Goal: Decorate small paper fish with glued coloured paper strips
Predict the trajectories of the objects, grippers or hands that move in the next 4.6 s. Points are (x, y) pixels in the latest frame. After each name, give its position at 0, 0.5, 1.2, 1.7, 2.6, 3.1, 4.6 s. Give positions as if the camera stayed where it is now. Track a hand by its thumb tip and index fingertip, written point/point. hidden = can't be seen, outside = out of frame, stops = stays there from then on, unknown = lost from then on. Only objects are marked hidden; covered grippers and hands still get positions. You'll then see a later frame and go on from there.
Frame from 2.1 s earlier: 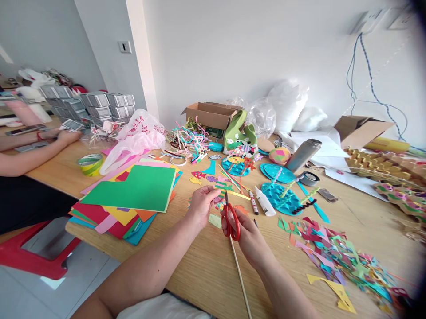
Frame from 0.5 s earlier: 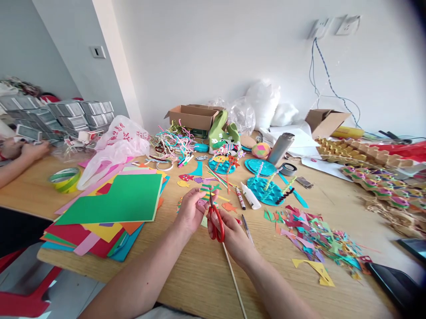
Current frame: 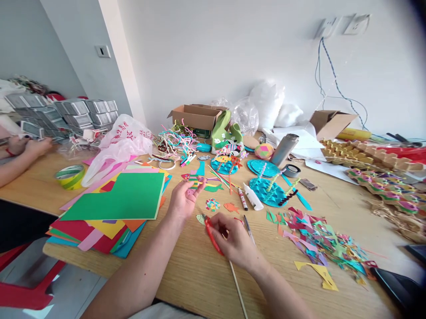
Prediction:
red-handled scissors: (212, 234) (200, 263) stops
pink paper fish with stripes: (194, 189) (198, 190) (212, 197) (214, 199) (218, 203) (219, 205) (220, 210)
left hand: (196, 183)/(195, 182) (200, 185)/(197, 184) (216, 199)/(213, 198) (221, 200)/(217, 198) (223, 206)/(224, 205) (224, 208)/(225, 206) (227, 211)/(227, 210)
right hand: (206, 228)/(210, 235) (209, 235)/(209, 243) (222, 207)/(222, 208) (226, 205)/(227, 208) (224, 206)/(224, 209) stops

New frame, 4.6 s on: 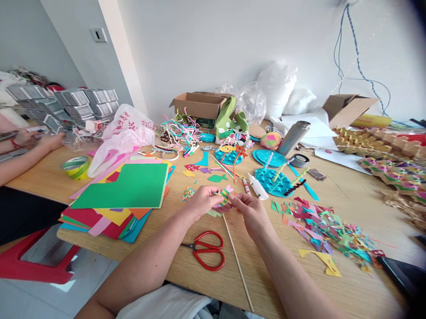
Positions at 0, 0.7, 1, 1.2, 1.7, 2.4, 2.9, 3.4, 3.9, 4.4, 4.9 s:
red-handled scissors: (204, 249) (204, 249) (204, 249) (204, 249) (204, 249) (204, 249) (204, 249) (204, 249) (204, 249) (202, 252) (208, 237)
pink paper fish with stripes: (224, 199) (223, 199) (222, 198) (222, 198) (222, 198) (222, 199) (222, 199) (223, 202) (225, 201) (205, 183) (201, 182)
yellow paper strip: (225, 198) (225, 197) (225, 196) (225, 195) (225, 195) (225, 196) (233, 202) (234, 209) (237, 214) (217, 182) (215, 179)
left hand: (231, 200)/(231, 199) (232, 196)/(231, 200) (230, 194)/(226, 201) (230, 193)/(227, 200) (229, 195)/(227, 203) (228, 195)/(224, 204) (228, 195)/(226, 203) (229, 198)/(225, 207) (228, 200)/(226, 201) (209, 179)/(207, 181) (206, 176)/(204, 177)
right hand: (228, 194)/(228, 201) (229, 195)/(228, 203) (228, 194)/(228, 203) (227, 195)/(228, 202) (227, 195)/(229, 202) (226, 196)/(228, 203) (234, 189)/(229, 198) (224, 199)/(226, 201) (224, 199)/(228, 201) (206, 256)/(206, 251) (214, 238)/(213, 243)

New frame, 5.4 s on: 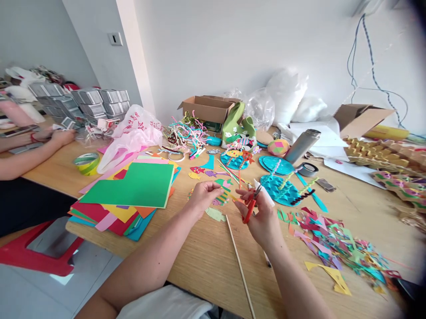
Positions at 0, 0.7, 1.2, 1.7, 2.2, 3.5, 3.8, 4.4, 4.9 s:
red-handled scissors: (251, 204) (251, 205) (250, 205) (250, 205) (250, 205) (250, 206) (249, 206) (247, 207) (237, 216)
pink paper fish with stripes: (223, 192) (228, 203) (228, 203) (227, 204) (227, 204) (227, 204) (228, 205) (226, 209) (218, 191)
yellow paper strip: (233, 197) (234, 201) (233, 200) (233, 200) (233, 200) (233, 200) (233, 200) (233, 202) (230, 186)
left hand: (228, 190)/(224, 192) (236, 201)/(233, 200) (236, 204)/(233, 204) (234, 204)/(233, 205) (234, 199)/(232, 204) (235, 200)/(233, 204) (237, 201)/(234, 204) (237, 205)/(231, 205) (223, 186)/(221, 186)
right hand: (237, 201)/(245, 201) (234, 201)/(243, 203) (234, 200)/(244, 203) (234, 199)/(243, 203) (233, 200)/(243, 204) (233, 200)/(243, 204) (233, 202)/(242, 204) (231, 203)/(239, 205) (226, 205)/(232, 219)

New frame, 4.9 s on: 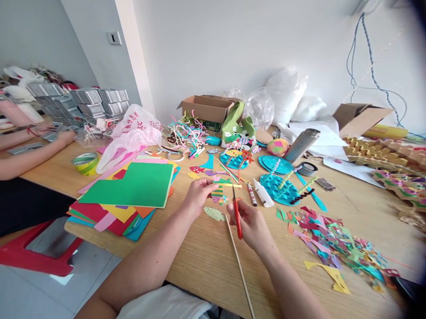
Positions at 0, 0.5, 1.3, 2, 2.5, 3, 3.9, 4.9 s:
red-handled scissors: (237, 215) (232, 218) (233, 217) (233, 216) (239, 213) (256, 205) (249, 205) (251, 204)
pink paper fish with stripes: (218, 191) (220, 193) (222, 194) (222, 193) (221, 192) (219, 191) (231, 207) (233, 203)
yellow paper strip: (230, 185) (236, 188) (241, 191) (239, 188) (234, 213) stops
left hand: (223, 186)/(221, 185) (224, 189)/(222, 188) (226, 190)/(225, 190) (226, 191)/(225, 189) (226, 189)/(223, 188) (224, 186)/(221, 185) (237, 205)/(234, 205) (233, 198)/(232, 201)
right hand: (226, 205)/(232, 219) (221, 208)/(232, 222) (221, 208)/(233, 222) (222, 208)/(235, 222) (227, 203)/(238, 219) (246, 191)/(246, 203) (233, 204)/(241, 200) (235, 201)/(243, 198)

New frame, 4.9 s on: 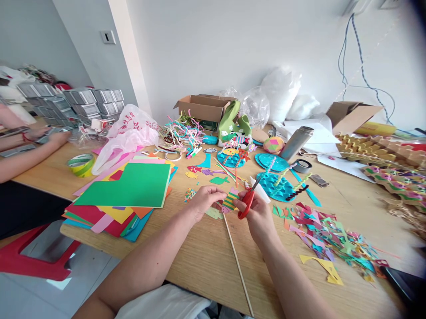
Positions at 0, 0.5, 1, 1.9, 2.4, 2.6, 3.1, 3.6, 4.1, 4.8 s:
pink paper fish with stripes: (230, 201) (231, 199) (230, 198) (230, 193) (227, 188) (229, 192) (235, 207) (235, 203) (236, 202) (230, 205)
left hand: (230, 196)/(229, 199) (228, 202)/(227, 201) (232, 203)/(226, 201) (233, 202)/(230, 199) (226, 194)/(224, 192) (227, 194)/(228, 195) (227, 199)/(232, 202) (220, 187)/(223, 189) (220, 181)/(220, 186) (234, 204)/(233, 203)
right hand: (232, 199)/(239, 196) (234, 196)/(239, 197) (233, 196)/(239, 197) (232, 198)/(239, 197) (246, 186)/(241, 197) (246, 186)/(239, 198) (235, 198)/(239, 200) (236, 197)/(242, 196) (238, 195)/(244, 195) (230, 200)/(239, 198)

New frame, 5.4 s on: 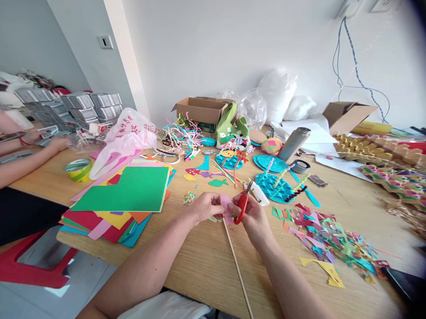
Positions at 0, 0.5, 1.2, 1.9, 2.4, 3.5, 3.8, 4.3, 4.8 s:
red-handled scissors: (242, 206) (242, 205) (241, 205) (241, 210) (240, 210) (230, 220) stops
pink paper fish with stripes: (226, 208) (226, 207) (225, 207) (215, 189) (219, 191) (213, 187) stops
left hand: (232, 210)/(229, 210) (232, 210)/(229, 210) (231, 211)/(230, 211) (221, 191)/(220, 190) (226, 196)/(225, 195) (220, 190)/(219, 192) (219, 190)/(219, 192) (220, 191)/(219, 193) (222, 193)/(219, 194)
right hand: (227, 206)/(235, 202) (226, 206)/(234, 202) (226, 205)/(232, 202) (233, 197)/(228, 206) (227, 203)/(230, 206) (219, 208)/(216, 220) stops

